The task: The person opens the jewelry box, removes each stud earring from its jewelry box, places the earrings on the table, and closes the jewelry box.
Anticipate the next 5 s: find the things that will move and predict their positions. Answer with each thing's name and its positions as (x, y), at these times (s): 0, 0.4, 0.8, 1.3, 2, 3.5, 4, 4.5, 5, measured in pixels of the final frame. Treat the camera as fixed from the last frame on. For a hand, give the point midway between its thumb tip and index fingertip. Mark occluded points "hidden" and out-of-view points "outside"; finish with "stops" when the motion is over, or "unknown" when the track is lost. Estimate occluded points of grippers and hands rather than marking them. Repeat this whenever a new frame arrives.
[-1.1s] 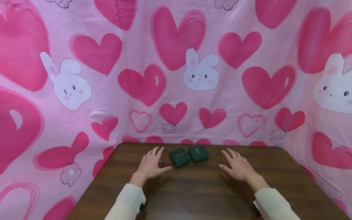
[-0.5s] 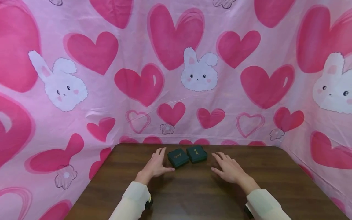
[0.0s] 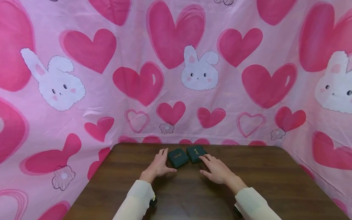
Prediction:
dark green jewelry box lid: (178, 156) (178, 156) (178, 156) (179, 156) (179, 157) (196, 170) (201, 175) stops
dark green jewelry box base: (179, 161) (179, 161) (179, 161) (180, 160) (180, 161) (196, 175) (201, 179) stops
left hand: (172, 161) (173, 161) (174, 160) (174, 160) (175, 162) (192, 173) (197, 177) (198, 181) (196, 180)
right hand: (200, 166) (192, 168) (189, 167) (187, 165) (186, 163) (201, 170) (205, 176) (207, 180) (205, 178)

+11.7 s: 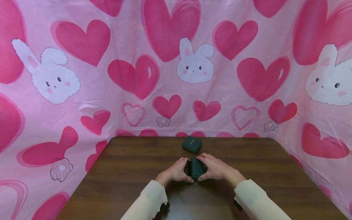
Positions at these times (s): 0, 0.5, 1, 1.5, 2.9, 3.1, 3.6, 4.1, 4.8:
dark green jewelry box lid: (199, 167) (201, 167) (202, 166) (204, 167) (209, 165) (210, 164) (210, 161) (211, 161) (215, 158)
right hand: (196, 171) (199, 170) (201, 170) (202, 170) (209, 168) (210, 167) (211, 165) (212, 164) (215, 161)

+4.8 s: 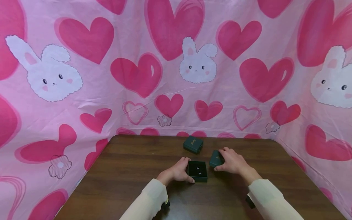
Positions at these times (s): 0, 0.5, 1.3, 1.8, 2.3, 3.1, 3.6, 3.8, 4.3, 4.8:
dark green jewelry box lid: (217, 159) (223, 159) (227, 157) stops
right hand: (217, 162) (222, 162) (229, 160) (230, 161) (232, 161) (232, 162) stops

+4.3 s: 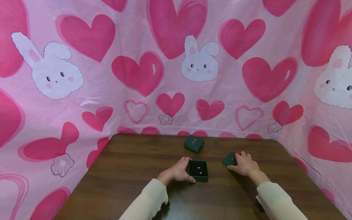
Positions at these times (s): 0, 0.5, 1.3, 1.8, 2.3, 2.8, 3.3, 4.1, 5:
right hand: (233, 163) (232, 164) (232, 166) (231, 166) (230, 166) (226, 169) (221, 168) (214, 169) (207, 171)

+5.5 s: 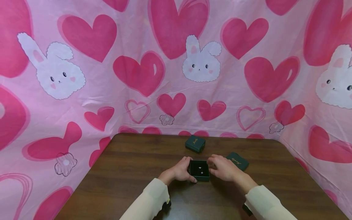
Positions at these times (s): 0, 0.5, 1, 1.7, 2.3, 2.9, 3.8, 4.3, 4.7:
right hand: (208, 170) (206, 170) (204, 171) (202, 170) stops

